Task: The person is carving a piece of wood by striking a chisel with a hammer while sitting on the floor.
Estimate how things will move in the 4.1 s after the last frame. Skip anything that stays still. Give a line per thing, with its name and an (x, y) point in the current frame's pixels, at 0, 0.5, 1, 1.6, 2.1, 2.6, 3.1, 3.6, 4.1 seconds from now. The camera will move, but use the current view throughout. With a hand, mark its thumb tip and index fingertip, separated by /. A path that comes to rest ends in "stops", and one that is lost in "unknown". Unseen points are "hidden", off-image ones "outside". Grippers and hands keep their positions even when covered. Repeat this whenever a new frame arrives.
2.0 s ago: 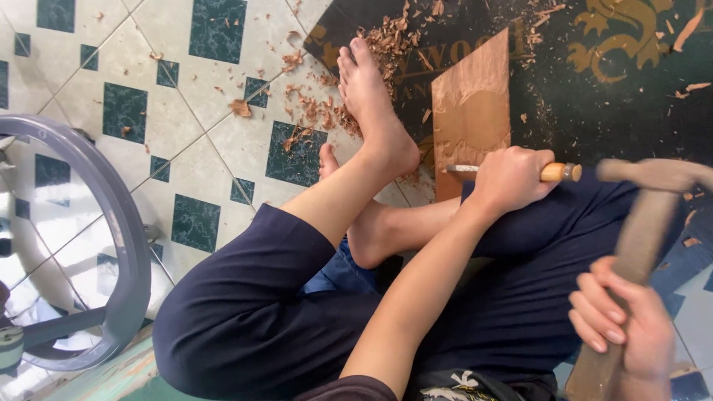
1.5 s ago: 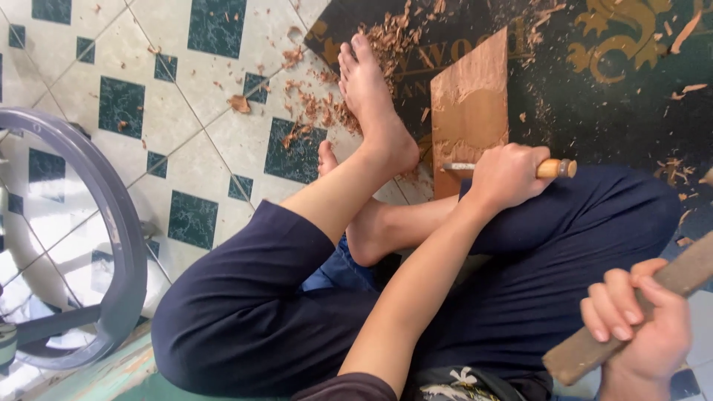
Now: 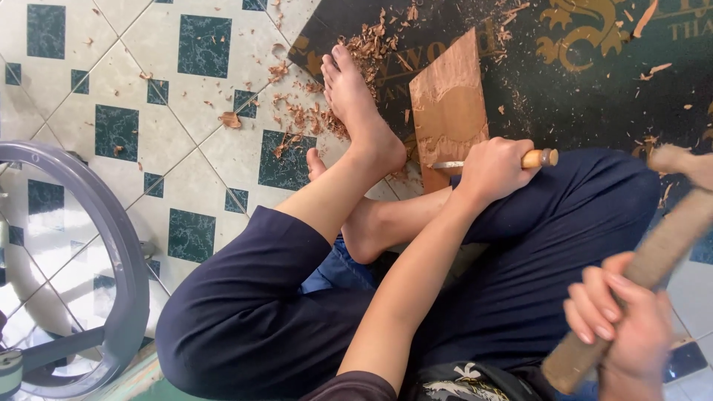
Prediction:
claw hammer with wooden handle: (660, 250) (578, 223) (618, 218) (657, 209) (655, 177) (652, 185) (645, 195) (643, 198) (627, 187)
chisel with orange wooden handle: (496, 162) (481, 158) (486, 160) (482, 161) (505, 156) (516, 158) (500, 148) (498, 156) (490, 144)
left hand: (530, 162)/(522, 162) (521, 158)/(509, 159) (517, 163)/(507, 162) (514, 160)/(503, 162) (537, 155)/(526, 148) (535, 158)/(542, 138) (545, 131)/(527, 133) (548, 140)/(521, 153) (522, 134)/(521, 126)
right hand: (616, 280)/(611, 268) (558, 249)/(551, 245) (584, 251)/(580, 248) (618, 229)/(611, 233) (618, 193)/(609, 189) (623, 193)/(617, 193) (626, 198)/(615, 201) (628, 197)/(619, 200) (607, 201)/(597, 210)

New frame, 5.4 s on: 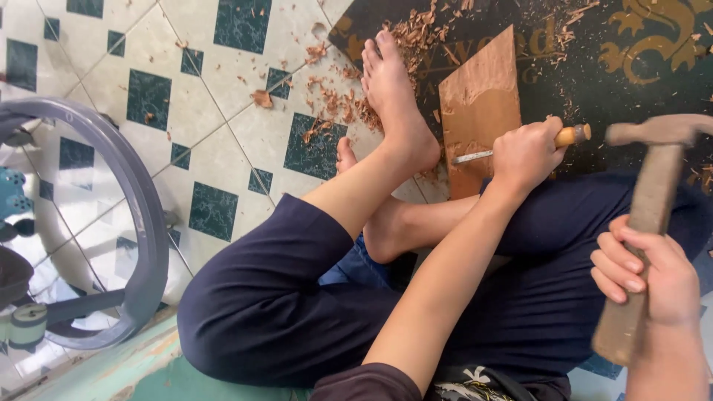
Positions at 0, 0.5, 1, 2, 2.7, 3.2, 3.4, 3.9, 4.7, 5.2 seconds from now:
claw hammer with wooden handle: (651, 207) (636, 206) (675, 214) (642, 195) (651, 221) (678, 227) (676, 223) (642, 220) (620, 219) (651, 220)
left hand: (555, 144)/(547, 138) (556, 149)/(546, 149) (559, 152)/(553, 148) (557, 146)/(548, 147) (568, 145)/(565, 144) (558, 145)/(552, 145) (557, 148)/(552, 147) (553, 146)/(544, 148) (552, 137)/(537, 144) (561, 141)/(547, 146)
right hand: (629, 233)/(624, 234) (606, 235)/(602, 233) (630, 246)/(631, 249) (609, 222)/(604, 216) (620, 250)/(611, 247) (645, 254)/(636, 244) (632, 245)/(630, 239) (614, 243)/(605, 242) (589, 243)/(582, 241) (616, 248)/(605, 240)

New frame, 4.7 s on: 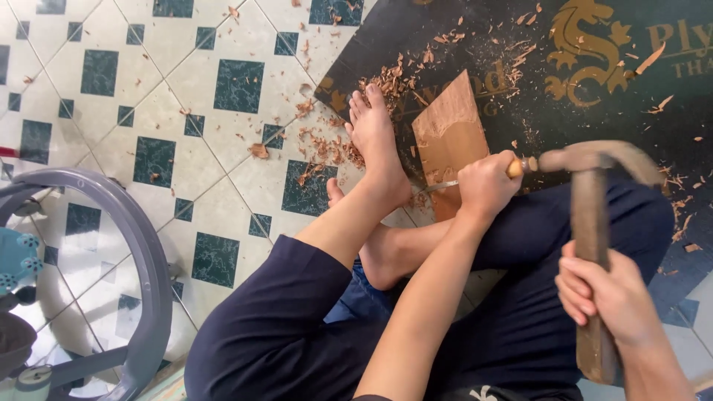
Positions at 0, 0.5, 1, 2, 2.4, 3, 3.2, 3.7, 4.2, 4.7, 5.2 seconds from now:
claw hammer with wooden handle: (590, 236) (621, 234) (651, 230) (585, 243) (608, 245) (633, 243) (588, 244) (574, 253) (615, 246) (655, 251) (646, 246)
chisel with orange wooden handle: (485, 175) (493, 173) (488, 177) (488, 177) (495, 178) (481, 176) (486, 178) (485, 173) (488, 182) (495, 187) (499, 185)
left hand: (519, 164)/(507, 171) (528, 167)/(516, 172) (521, 173)/(514, 175) (527, 176)/(516, 177) (534, 174)/(521, 177) (515, 174)/(505, 174) (518, 174)/(511, 177) (514, 173)/(511, 170) (521, 180)/(514, 180) (526, 185)/(521, 184) (532, 184)/(524, 181)
right hand: (567, 261)/(560, 260) (595, 263)/(583, 257) (611, 257)/(607, 250) (566, 260)/(555, 260) (584, 258)/(579, 261) (605, 256)/(594, 254) (572, 256)/(571, 271) (560, 269)/(549, 272) (590, 266)/(584, 264) (621, 277)/(614, 270) (621, 263)/(613, 260)

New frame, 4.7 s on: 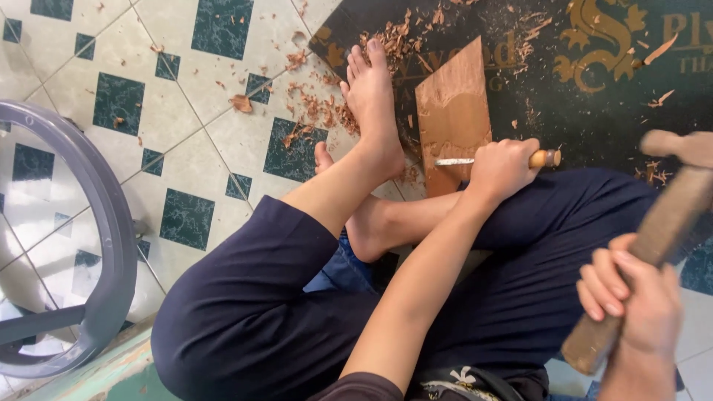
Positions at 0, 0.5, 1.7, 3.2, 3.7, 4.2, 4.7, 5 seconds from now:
claw hammer with wooden handle: (661, 232) (652, 227) (657, 241) (653, 235) (609, 240) (632, 243) (629, 238) (604, 216)
chisel with orange wooden handle: (499, 160) (503, 159) (503, 161) (492, 160) (491, 156) (494, 157) (494, 150) (489, 148)
left hand: (531, 161)/(526, 160) (537, 160)/(530, 157) (539, 164)/(533, 160) (524, 158)/(512, 159) (527, 154)/(515, 156) (527, 156)/(519, 156) (529, 126)/(519, 146) (523, 125)/(517, 142)
right hand: (622, 256)/(617, 248) (622, 243)/(617, 239) (630, 251)/(628, 250) (618, 255)/(616, 251) (581, 261)/(575, 252) (599, 263)/(591, 257) (600, 259)/(590, 258) (575, 244)/(568, 241)

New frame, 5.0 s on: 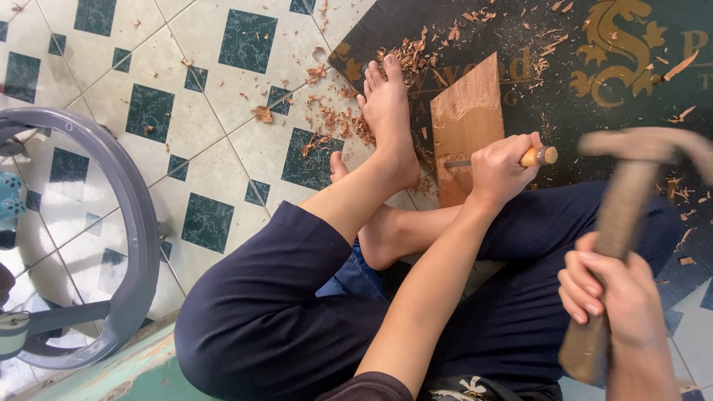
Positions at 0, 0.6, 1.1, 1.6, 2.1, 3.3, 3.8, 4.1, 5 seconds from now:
claw hammer with wooden handle: (616, 228) (671, 231) (623, 213) (563, 221) (654, 204) (649, 273) (591, 216) (604, 213) (676, 273)
chisel with orange wooden handle: (501, 160) (492, 156) (487, 147) (487, 150) (481, 144) (488, 155) (499, 163) (478, 152) (514, 170)
left hand: (535, 139)/(528, 155) (524, 141)/(518, 150) (515, 130)/(504, 146) (517, 133)/(509, 145) (506, 120)/(496, 144) (516, 147)/(514, 146) (483, 132)/(474, 118) (507, 132)/(497, 150) (545, 164)/(544, 166)
right hand: (588, 257)/(580, 253) (620, 264)/(618, 262) (565, 252)/(568, 248) (537, 246)/(532, 252) (588, 257)/(587, 243) (590, 270)/(593, 268) (556, 263)/(563, 257) (559, 236)/(566, 247) (626, 281)/(623, 283)

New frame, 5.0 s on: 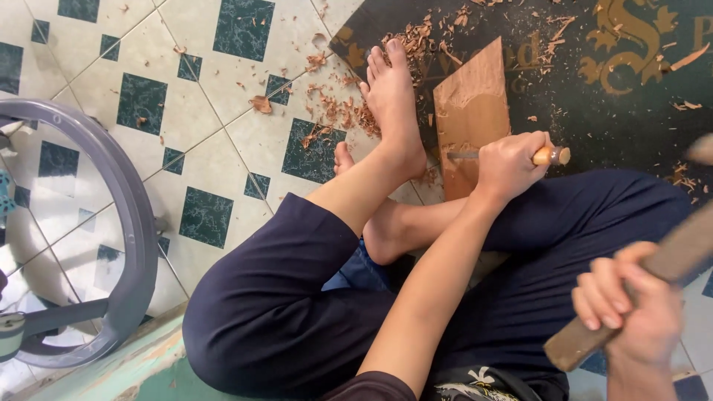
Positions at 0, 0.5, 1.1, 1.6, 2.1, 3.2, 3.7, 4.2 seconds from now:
claw hammer with wooden handle: (674, 256) (603, 240) (679, 347) (674, 255) (663, 256) (670, 276) (592, 239) (664, 254)
chisel with orange wooden handle: (509, 156) (504, 156) (507, 162) (504, 161) (502, 168) (500, 166) (493, 163) (504, 162)
left hand: (541, 149)/(540, 151) (537, 151)/(536, 152) (541, 155)/(538, 157) (536, 154)/(532, 155) (538, 157)/(529, 161) (532, 158)/(526, 160) (529, 157)/(522, 160) (541, 160)/(530, 163)
right hand: (623, 266)/(621, 268) (583, 259)/(574, 252) (700, 281)/(696, 294) (636, 271)/(631, 268) (617, 272)/(613, 271) (628, 275)/(626, 274) (569, 259)/(566, 259) (619, 275)/(617, 270)

